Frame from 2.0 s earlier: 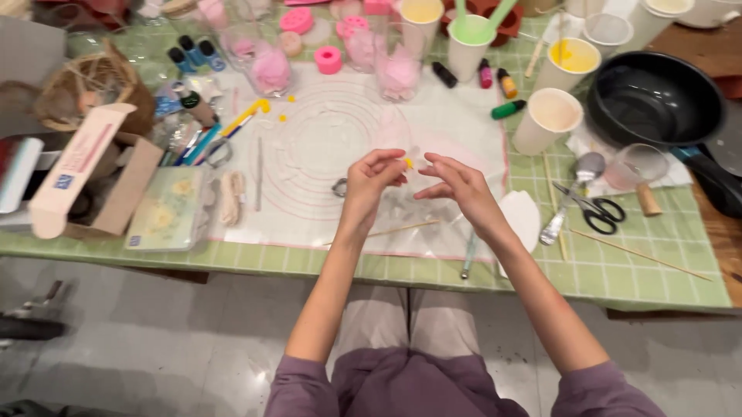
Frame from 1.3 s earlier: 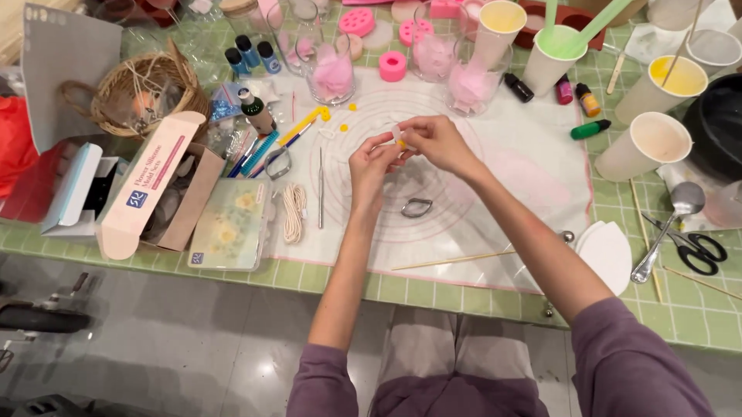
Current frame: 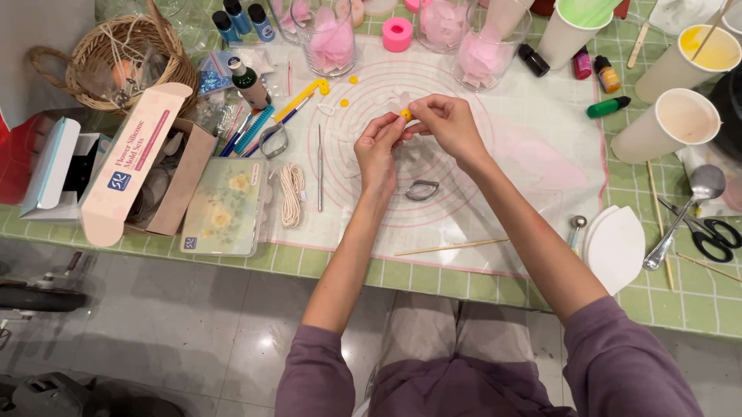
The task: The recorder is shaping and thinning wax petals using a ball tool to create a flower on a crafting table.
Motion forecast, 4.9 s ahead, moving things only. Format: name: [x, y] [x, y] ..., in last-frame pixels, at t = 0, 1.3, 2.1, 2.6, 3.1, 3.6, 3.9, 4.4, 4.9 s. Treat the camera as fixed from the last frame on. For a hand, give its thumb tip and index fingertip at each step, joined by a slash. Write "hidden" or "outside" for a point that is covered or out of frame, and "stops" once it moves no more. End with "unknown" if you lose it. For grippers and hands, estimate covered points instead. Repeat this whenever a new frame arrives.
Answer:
white wax daisy with yellow center: [406, 114] [407, 113] [407, 123] [403, 130] [392, 143] stops
teal-handled metal ball tool: [570, 253] [570, 253] [570, 253] [570, 253] [570, 253] [570, 253] [570, 253] [556, 241] [566, 251]
white leaf-shaped silicone veiner mold: [616, 248] [616, 248] [616, 248] [616, 248] [616, 248] [616, 248] [616, 248] [611, 242] [716, 246]
left hand: [400, 121]/[398, 114] [403, 121]/[400, 115] [399, 122]/[395, 106] [397, 120]/[393, 107] [383, 129]/[381, 113] [488, 256]/[498, 246] [564, 288]/[560, 252] [535, 261]/[560, 239] [568, 283]/[555, 266]
right hand: [415, 104]/[408, 110] [416, 120]/[409, 116] [414, 126]/[410, 119] [411, 131]/[407, 127] [530, 139]/[524, 121] [571, 291]/[609, 242] [595, 282]/[616, 254] [598, 280]/[614, 257] outside/[741, 254]

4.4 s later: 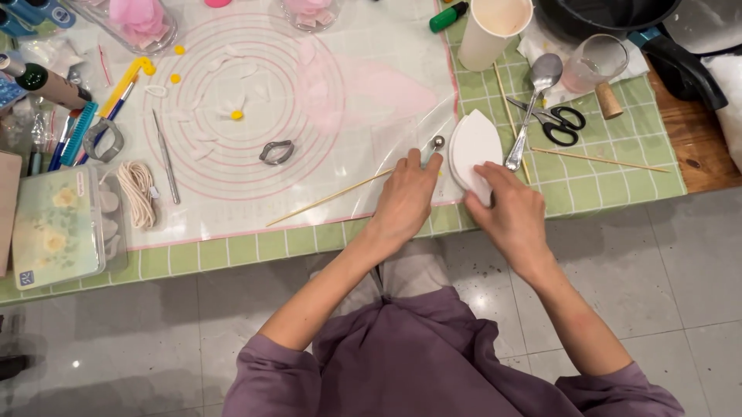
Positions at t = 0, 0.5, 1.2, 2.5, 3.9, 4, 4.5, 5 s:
teal-handled metal ball tool: [423, 169] [437, 175] [331, 158] [228, 180] stops
white leaf-shaped silicone veiner mold: [475, 154] [558, 130] [501, 122] [452, 145] [446, 162] stops
left hand: [415, 193]/[431, 165] [450, 204]/[436, 191] [331, 178]/[338, 147] [292, 37]/[291, 24] [442, 183]/[437, 161] [441, 184]/[438, 170] [443, 199]/[438, 173] [424, 141]/[422, 143]
right hand: [471, 193]/[479, 167] [603, 143]/[576, 132] [529, 142]/[521, 122] [500, 139]/[492, 129] [485, 179]/[481, 163] stops

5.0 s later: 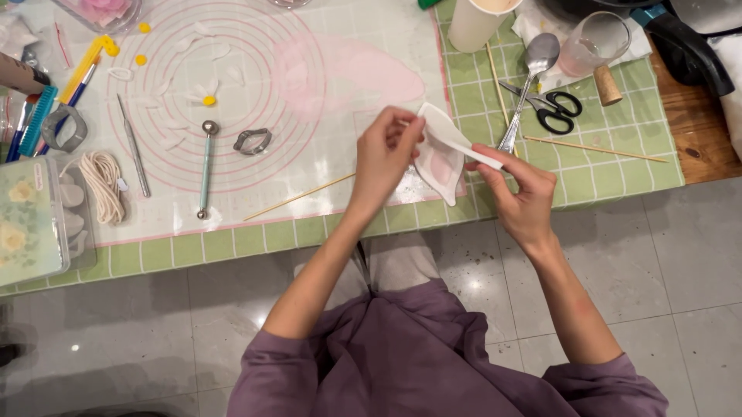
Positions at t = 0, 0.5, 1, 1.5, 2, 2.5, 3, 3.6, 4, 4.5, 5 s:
left hand: [421, 123]/[419, 125] [417, 132]/[415, 114] [416, 136]/[414, 120] [416, 137]/[414, 123] [439, 184]/[444, 174] [448, 206]/[449, 196] [442, 193]/[456, 178] [458, 196]/[456, 167] [434, 183]/[446, 170] [452, 191]/[451, 155] [430, 165]/[441, 162]
right hand: [481, 165]/[478, 145] [463, 198]/[457, 174] [461, 201]/[453, 178] [458, 207]/[453, 181] [464, 210]/[454, 182] [477, 206]/[465, 183] [470, 193]/[467, 179] [467, 183]/[460, 165] [471, 181]/[460, 161] [474, 171]/[465, 154] [471, 174]/[462, 148]

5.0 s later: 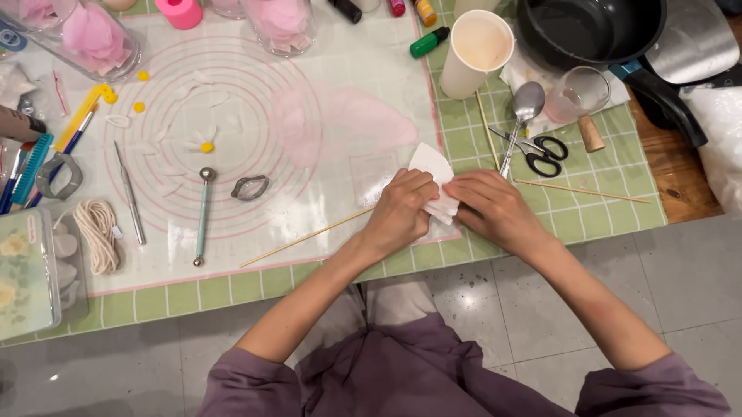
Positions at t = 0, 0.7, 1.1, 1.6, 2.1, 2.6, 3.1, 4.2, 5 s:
white leaf-shaped silicone veiner mold: [434, 183] [425, 191] [427, 192] [432, 192] [428, 196] [425, 198] [424, 198] [434, 204] [427, 205]
left hand: [418, 203]/[429, 201] [410, 200]/[420, 199] [431, 213]/[431, 183] [420, 200]/[431, 195] [419, 202]/[428, 198] [426, 207]/[428, 199] [436, 220]/[441, 187] [429, 229]/[429, 196] [433, 218]/[437, 195]
right hand: [458, 212]/[449, 187] [458, 203]/[448, 186] [465, 203]/[443, 186] [470, 202]/[447, 187] [462, 201]/[445, 185] [464, 201]/[451, 190] [461, 196]/[453, 182] [475, 184]/[438, 192] [452, 221]/[440, 194]

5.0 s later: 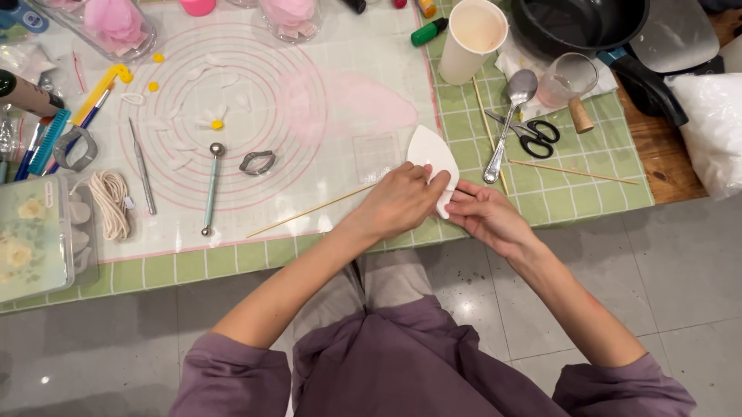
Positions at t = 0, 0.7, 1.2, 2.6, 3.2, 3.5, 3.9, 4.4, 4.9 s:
teal-handled metal ball tool: [211, 189] [211, 189] [211, 189] [211, 189] [185, 173] [186, 184] [317, 193] [397, 193] [396, 192]
white leaf-shaped silicone veiner mold: [432, 168] [447, 166] [441, 173] [410, 183] [383, 178] stops
pale pink wax petal: hidden hidden hidden [516, 177] [482, 152] [456, 156] [430, 175] [439, 175] [439, 171]
left hand: [434, 201]/[438, 178] [421, 171]/[435, 162] [433, 181]/[431, 171] [461, 218]/[446, 207] [218, 182]/[195, 172] [192, 189]/[184, 192] [332, 193]/[321, 186] [402, 200]/[396, 194] [398, 193]/[397, 190]
right hand: [452, 205]/[441, 181] [447, 194]/[443, 163] [443, 198]/[441, 165] [522, 157]/[490, 157] [501, 121]/[485, 98] [463, 132]/[423, 102] [432, 146]/[405, 117] [455, 139]/[420, 134] [468, 132]/[423, 128]

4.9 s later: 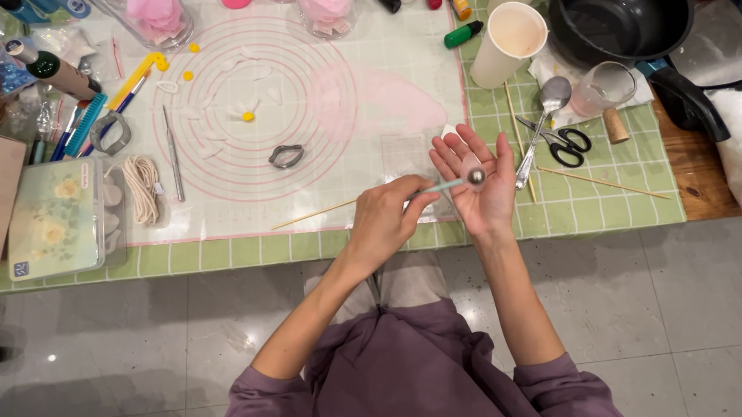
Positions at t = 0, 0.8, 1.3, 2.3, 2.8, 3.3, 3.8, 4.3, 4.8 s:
teal-handled metal ball tool: [431, 190] [429, 188] [423, 187] [361, 188] [379, 186] [412, 200] [421, 191] [406, 187] [352, 172]
pale pink wax petal: [472, 173] [468, 173] [466, 165] [410, 153] [423, 162] [450, 170] stops
left hand: [431, 192]/[429, 188] [432, 192]/[424, 191] [423, 190]/[418, 191] [365, 196]/[355, 202] [389, 189]/[379, 187] [419, 202]/[411, 199] [422, 195]/[413, 200] [411, 184]/[404, 189] [359, 173]/[351, 174]
right hand: [505, 135]/[459, 129] [504, 136]/[467, 123] [500, 131]/[457, 116] [423, 113]/[387, 109] [457, 114]/[399, 109] [496, 119]/[428, 110] [502, 124]/[431, 108] [453, 133]/[430, 112] [451, 168]/[434, 116]

